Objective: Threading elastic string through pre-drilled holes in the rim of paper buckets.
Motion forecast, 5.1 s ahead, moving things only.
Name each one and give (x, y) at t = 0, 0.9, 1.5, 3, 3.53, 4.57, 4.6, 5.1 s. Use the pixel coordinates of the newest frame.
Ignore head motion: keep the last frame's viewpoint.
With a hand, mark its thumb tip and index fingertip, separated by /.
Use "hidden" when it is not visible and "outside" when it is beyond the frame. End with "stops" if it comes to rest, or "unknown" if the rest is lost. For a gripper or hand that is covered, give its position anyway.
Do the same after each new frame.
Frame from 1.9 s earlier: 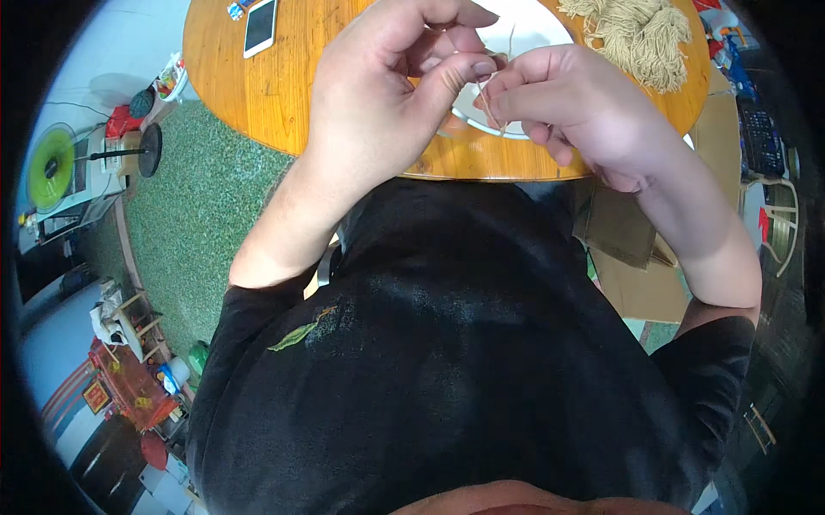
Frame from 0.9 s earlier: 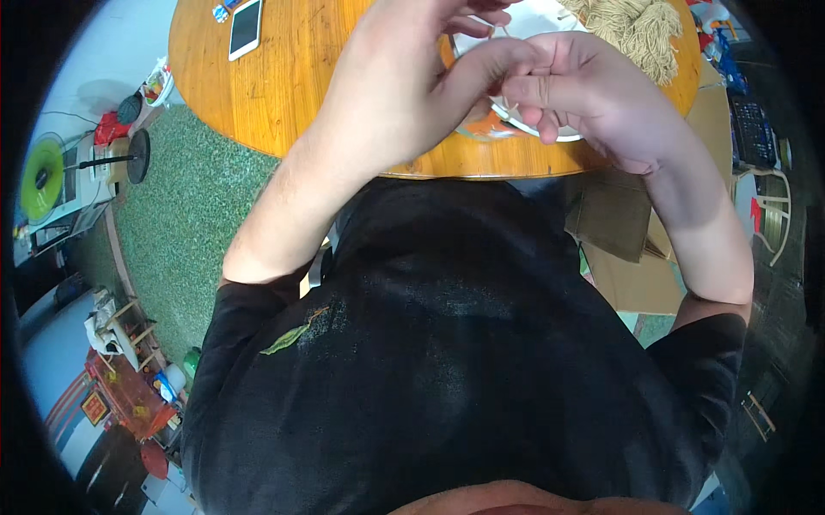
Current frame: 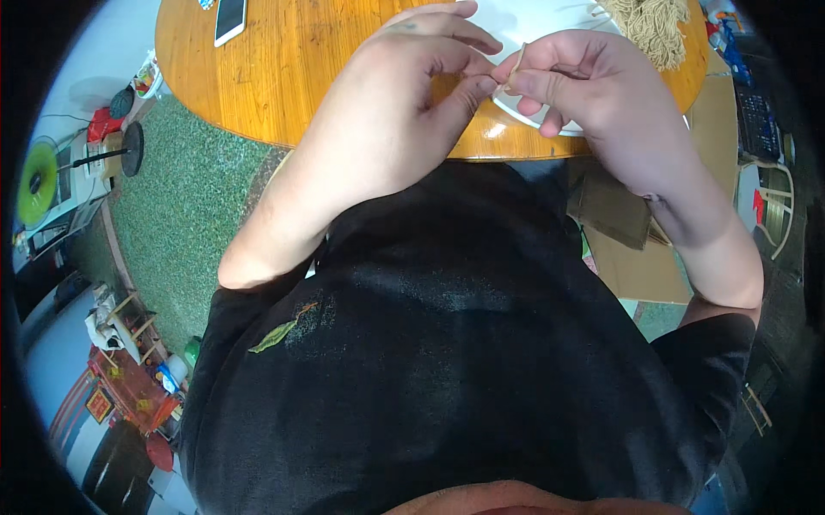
orange paper bucket with white interior: (535, 39) (533, 52) (520, 51) (485, 73) (468, 48) (476, 42) (477, 42) (476, 35)
beige elastic string: (512, 75) (513, 75) (512, 93) (570, 118) (548, 117) (561, 108) (569, 108) (545, 96)
left hand: (495, 100)/(502, 85) (495, 90)/(494, 73) (494, 99)/(493, 88) (535, 127)/(549, 99) (513, 102)/(519, 92) (532, 96)/(543, 81) (535, 102)/(543, 84) (531, 95)/(536, 74)
right hand: (511, 84)/(507, 98) (520, 85)/(503, 69) (531, 85)/(525, 78) (600, 107)/(607, 107) (588, 121)/(604, 120) (598, 98)/(615, 107) (596, 98)/(614, 108) (565, 107)/(578, 85)

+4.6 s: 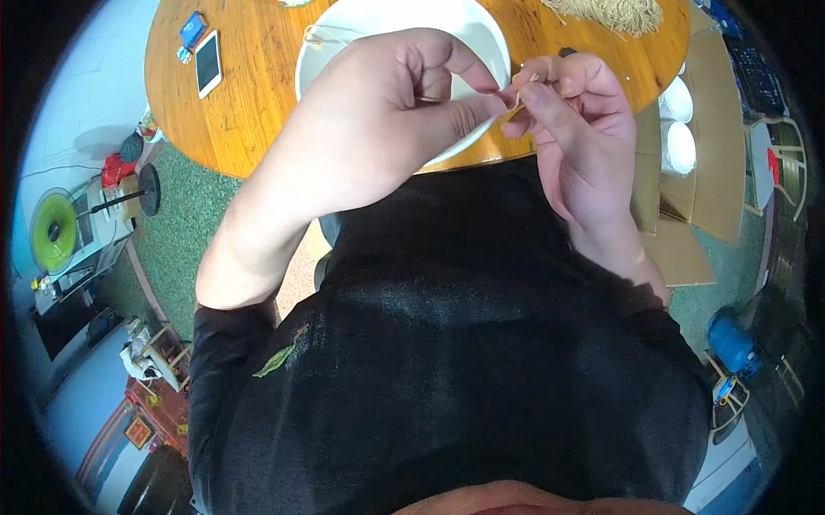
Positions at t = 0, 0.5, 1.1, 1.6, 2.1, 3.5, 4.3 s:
orange paper bucket with white interior: (402, 64) (400, 57) (406, 66) (404, 60) (413, 83) (365, 114) (378, 113)
beige elastic string: (513, 106) (486, 100) (498, 103) (464, 75) (469, 86) (476, 63) (495, 71)
left hand: (477, 108)/(483, 87) (474, 101)/(476, 78) (471, 111)/(472, 100) (468, 94)/(465, 87) (443, 61)/(460, 29) (488, 130)/(456, 93) (461, 103)/(441, 72)
right hand: (539, 89)/(561, 94) (506, 107)/(512, 80) (497, 123)/(529, 93) (492, 99)/(494, 83) (505, 71)/(492, 69) (490, 68)/(463, 68) (512, 79)/(477, 80)

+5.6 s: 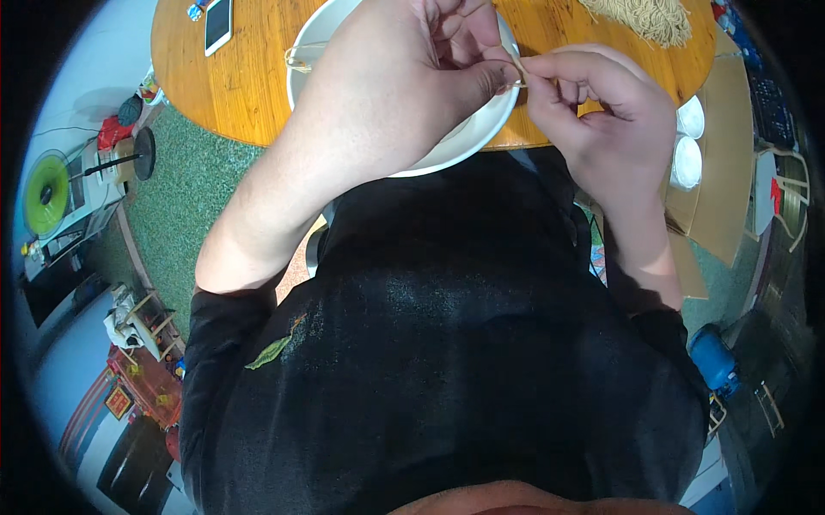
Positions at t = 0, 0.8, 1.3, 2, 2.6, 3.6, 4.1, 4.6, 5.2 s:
orange paper bucket with white interior: (406, 77) (406, 85) (405, 79) (447, 60) (436, 137) hidden hidden hidden hidden
beige elastic string: (520, 67) (521, 61) (525, 72) (524, 88) (522, 235) hidden hidden hidden hidden
left hand: (501, 85)/(487, 51) (503, 74)/(498, 41) (483, 86)/(486, 49) (445, 77)/outside (286, 301)/(336, 268) (356, 82)/(340, 55) (343, 84)/(324, 66) (348, 81)/(332, 63) (350, 76)/(334, 59)
right hand: (534, 85)/(528, 71) (522, 80)/(529, 67) (542, 83)/(549, 65) (555, 101)/(548, 87) (592, 192)/(541, 53) unknown

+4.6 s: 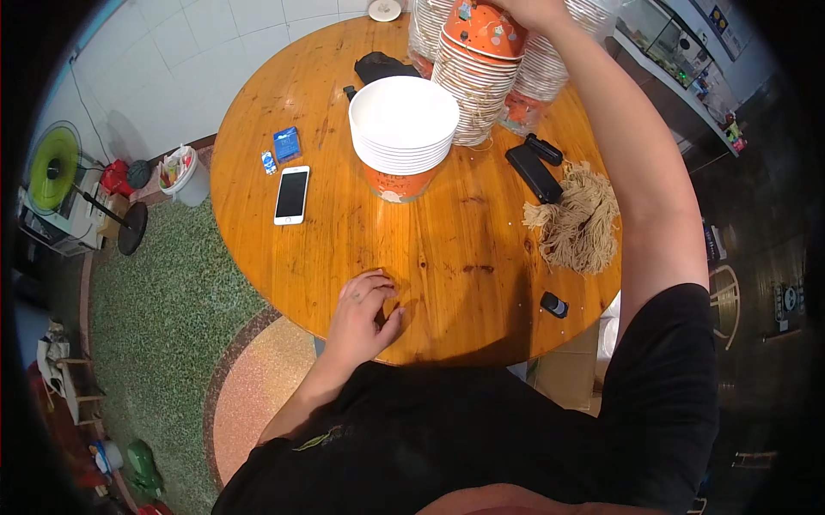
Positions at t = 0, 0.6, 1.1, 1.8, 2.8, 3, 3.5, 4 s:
orange paper bucket with white interior: (486, 28) (486, 46) (486, 46) (486, 46) hidden hidden hidden hidden
orange paper bucket with white interior: (404, 113) (401, 111) (397, 116) (398, 122) (446, 274) (433, 267) stops
left hand: (397, 311)/(391, 295) (398, 307)/(392, 291) (415, 211)/(398, 166) (395, 197)/(384, 165) (447, 335)/(450, 315) (434, 331)/(433, 320) (433, 321)/(434, 311) (429, 320)/(431, 310)
right hand: outside (402, 154)/(410, 145) (399, 144)/(399, 144) (392, 153)/(397, 153) (504, 309)/(505, 297) (556, 246)/(553, 237) (548, 243)/(547, 235) (546, 243)/(548, 239)

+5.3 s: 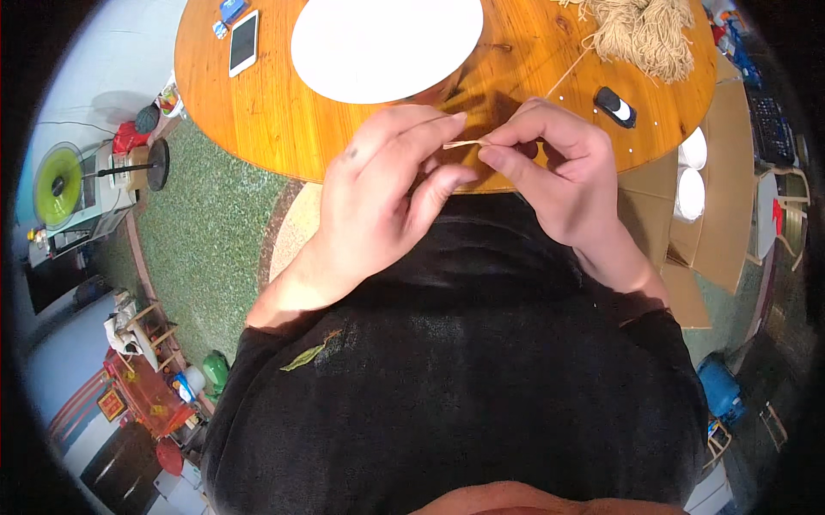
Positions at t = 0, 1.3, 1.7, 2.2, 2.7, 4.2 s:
orange paper bucket with white interior: (387, 41) (408, 42) (399, 48) (405, 54) (390, 58) (415, 43)
beige elastic string: (535, 109) (506, 87) (502, 72) (503, 74) (498, 80) (501, 88)
left hand: (465, 174)/(456, 124) (416, 102)/(424, 64) (421, 98)/(426, 66) (445, 109)/(450, 70) (440, 88)/(453, 84) (471, 94)/(471, 93)
right hand: (485, 157)/(488, 146) (474, 114)/(480, 108) (465, 98)/(478, 92) (467, 100)/(478, 94) (469, 100)/(475, 91) (550, 63)/(558, 61)

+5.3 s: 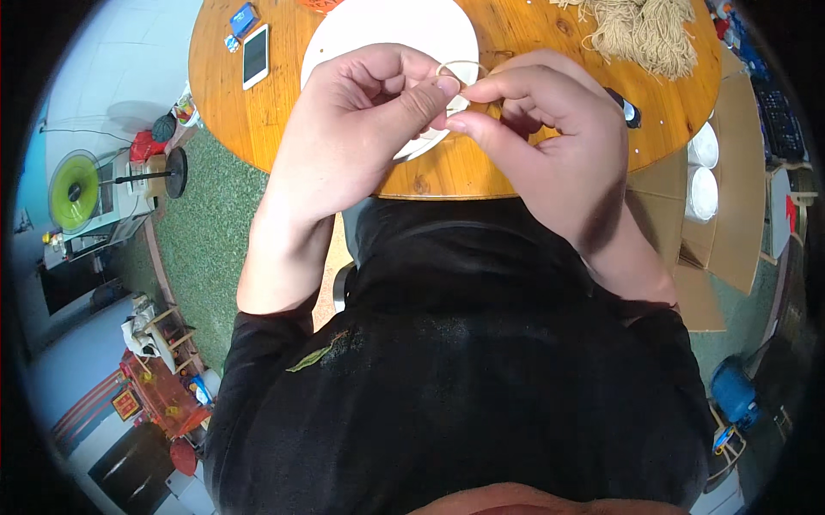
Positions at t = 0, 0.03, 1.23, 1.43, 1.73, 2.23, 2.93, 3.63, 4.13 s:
orange paper bucket with white interior: (391, 58) (390, 59) (389, 54) (387, 56) (398, 63) (384, 61) (412, 78) (416, 83) (437, 87)
beige elastic string: (464, 67) (465, 68) (461, 83) (460, 83) (458, 81) (445, 79) (482, 142) (503, 142) (508, 138)
left hand: (451, 90)/(462, 95) (450, 89)/(461, 93) (443, 80)/(464, 69) (442, 83)/(466, 63) (436, 79)/(449, 50) (429, 80)/(431, 74) (411, 97)/(413, 85) (425, 108)/(437, 97) (492, 121)/(489, 96)
right hand: (469, 122)/(477, 105) (470, 119)/(478, 102) (485, 97)/(468, 92) (490, 95)/(466, 83) (490, 81)/(472, 62) (483, 70)/(484, 63) (493, 146)/(519, 121) (535, 137)/(525, 135) (514, 97)/(507, 95)

